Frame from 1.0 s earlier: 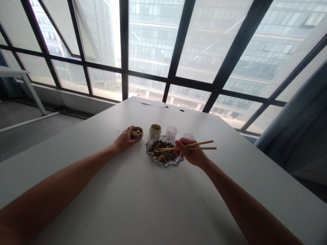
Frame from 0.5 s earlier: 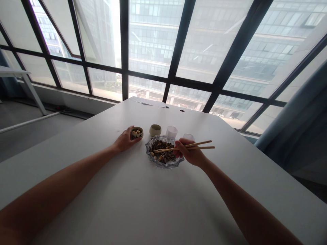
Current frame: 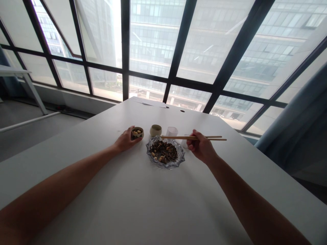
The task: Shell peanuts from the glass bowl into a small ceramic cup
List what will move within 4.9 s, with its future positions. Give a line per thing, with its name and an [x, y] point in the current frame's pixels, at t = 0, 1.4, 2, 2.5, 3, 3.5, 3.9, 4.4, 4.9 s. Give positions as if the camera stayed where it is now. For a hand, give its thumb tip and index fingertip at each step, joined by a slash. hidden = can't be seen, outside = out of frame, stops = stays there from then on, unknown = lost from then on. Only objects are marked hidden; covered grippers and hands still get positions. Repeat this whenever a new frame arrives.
pair of wooden chopsticks: [193, 138] [215, 135] [211, 139] [207, 138] [196, 141] [197, 140] [208, 136] [245, 150] [244, 158]
translucent plastic cup: [172, 133] [173, 132] [180, 129] [174, 133] stops
translucent plastic cup: [186, 141] [186, 141] [186, 141] [186, 141] [186, 141] [186, 141] [186, 141] [190, 140] [196, 139]
small pale nut: [162, 137] [182, 128] [186, 128] hidden hidden hidden hidden hidden hidden
small dark nut: hidden hidden hidden hidden hidden hidden [174, 140] [201, 132] [203, 133]
left hand: [141, 138]/[135, 127] [173, 135]/[171, 123] [177, 135]/[183, 118] [174, 135]/[175, 121] [147, 128]/[144, 122] [141, 138]/[136, 125] [149, 130]/[144, 119] [188, 144]/[189, 130] [191, 146]/[202, 130]
right hand: [190, 128]/[191, 138] [209, 124]/[203, 134] [203, 128]/[200, 135] [199, 128]/[195, 139] [188, 134]/[186, 143] [194, 129]/[191, 138] [203, 127]/[198, 137] [247, 137]/[232, 145] [236, 145]/[226, 152]

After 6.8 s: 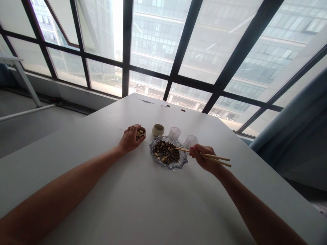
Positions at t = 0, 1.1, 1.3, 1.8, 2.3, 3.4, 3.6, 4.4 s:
pair of wooden chopsticks: [202, 155] [210, 162] [223, 153] [217, 149] [203, 152] [187, 148] [187, 148] [198, 143]
right hand: [190, 148]/[193, 156] [200, 151]/[198, 155] [216, 142]/[209, 146] [211, 138]/[204, 147] [195, 142]/[191, 153] [179, 140]/[177, 151] [180, 140]/[177, 149] [193, 134]/[187, 142]

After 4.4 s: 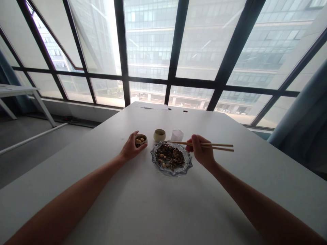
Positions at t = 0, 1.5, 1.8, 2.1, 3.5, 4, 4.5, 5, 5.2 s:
pair of wooden chopsticks: [200, 145] [197, 147] [205, 142] [198, 147] [198, 146] [201, 136] [188, 134] [196, 151] [194, 157]
ceramic cup with black markings: [141, 142] [148, 141] [148, 141] [148, 141] [141, 142] [140, 142] stops
pale green ceramic cup: [159, 135] [167, 134] [163, 133] [159, 136] stops
left hand: [146, 144]/[139, 132] [166, 141]/[171, 125] [165, 139]/[165, 123] [163, 139]/[160, 124] [144, 142]/[139, 133] stops
right hand: [192, 136]/[188, 145] [187, 139]/[185, 144] [194, 134]/[190, 145] [188, 141]/[189, 152] [187, 141]/[188, 150] [194, 126]/[189, 137] [179, 128]/[178, 135] [184, 144]/[185, 153] [180, 151]/[184, 158]

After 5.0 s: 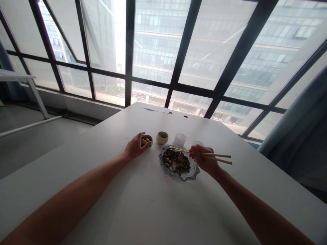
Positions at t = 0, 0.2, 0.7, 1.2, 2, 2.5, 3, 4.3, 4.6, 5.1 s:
pair of wooden chopsticks: [202, 154] [200, 160] [214, 164] [223, 166] [263, 152] [243, 152] [255, 154] [199, 155] stops
translucent plastic cup: [198, 144] [198, 144] [198, 144] [198, 144] [199, 148] [204, 146] [199, 146] stops
small dark nut: hidden hidden hidden [184, 151] [218, 140] hidden hidden hidden hidden hidden
left hand: [150, 142]/[146, 133] [149, 142]/[146, 133] [151, 148]/[148, 133] [150, 144]/[145, 131] [199, 151]/[203, 137] [201, 152]/[209, 134] [195, 150]/[196, 134] [152, 147]/[146, 132] [151, 149]/[148, 133] [152, 150]/[149, 134]
right hand: [192, 147]/[191, 155] [188, 153]/[190, 160] [211, 153]/[205, 160] [217, 156]/[209, 162] [258, 140]/[245, 147] [235, 143]/[228, 149] [249, 142]/[234, 151] [190, 149]/[189, 158] [193, 144]/[190, 154] [192, 149]/[191, 159]

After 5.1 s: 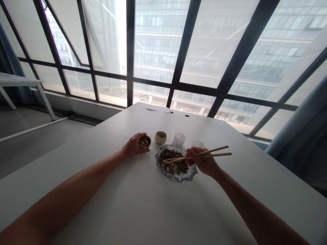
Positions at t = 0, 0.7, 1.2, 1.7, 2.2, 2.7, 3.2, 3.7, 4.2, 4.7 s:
pair of wooden chopsticks: [197, 156] [172, 137] [192, 148] [190, 152] [192, 153] [201, 151] [208, 151] [188, 138] [196, 148] [193, 150]
ceramic cup with black markings: [145, 142] [143, 142] [140, 141] [142, 141] [143, 140] [156, 142] stops
left hand: [149, 150]/[147, 134] [150, 150]/[148, 134] [150, 148]/[146, 132] [150, 146]/[145, 132] [149, 146]/[145, 132] [156, 139]/[155, 128] [160, 145]/[167, 129] [161, 145]/[168, 130] [161, 143]/[163, 129] [161, 143]/[162, 129]
right hand: [187, 149]/[188, 160] [164, 129]/[163, 139] [183, 137]/[181, 148] [182, 142]/[180, 154] [185, 143]/[182, 153] [198, 142]/[192, 151] [205, 140]/[196, 148] [180, 131]/[179, 139] [186, 141]/[186, 152] [184, 144]/[185, 153]

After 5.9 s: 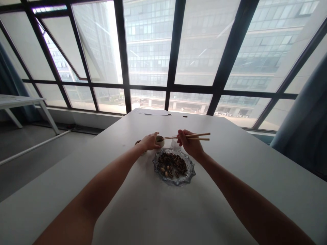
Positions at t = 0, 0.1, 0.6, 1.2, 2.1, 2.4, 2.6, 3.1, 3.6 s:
pair of wooden chopsticks: [187, 137] [194, 139] [191, 148] [198, 143] [221, 133] [223, 134] [223, 135] [213, 137] [190, 150]
ceramic cup with black markings: [138, 144] [138, 144] [138, 144] [142, 148] stops
translucent plastic cup: [175, 144] [175, 144] [175, 144] [175, 144] [179, 142] [185, 139] [185, 140] [181, 143] [183, 143]
left hand: [160, 147]/[160, 133] [160, 147]/[160, 133] [160, 147]/[160, 133] [146, 153]/[142, 137] [179, 145]/[178, 131] [179, 145]/[186, 131] [179, 145]/[186, 131] [179, 145]/[179, 130] [155, 141]/[152, 134]
right hand: [179, 131]/[178, 140] [184, 131]/[182, 141] [182, 141]/[184, 151] [193, 133]/[189, 144] [220, 122]/[214, 133] [221, 121]/[214, 133] [219, 123]/[212, 134] [206, 125]/[204, 140] [177, 147]/[183, 156]

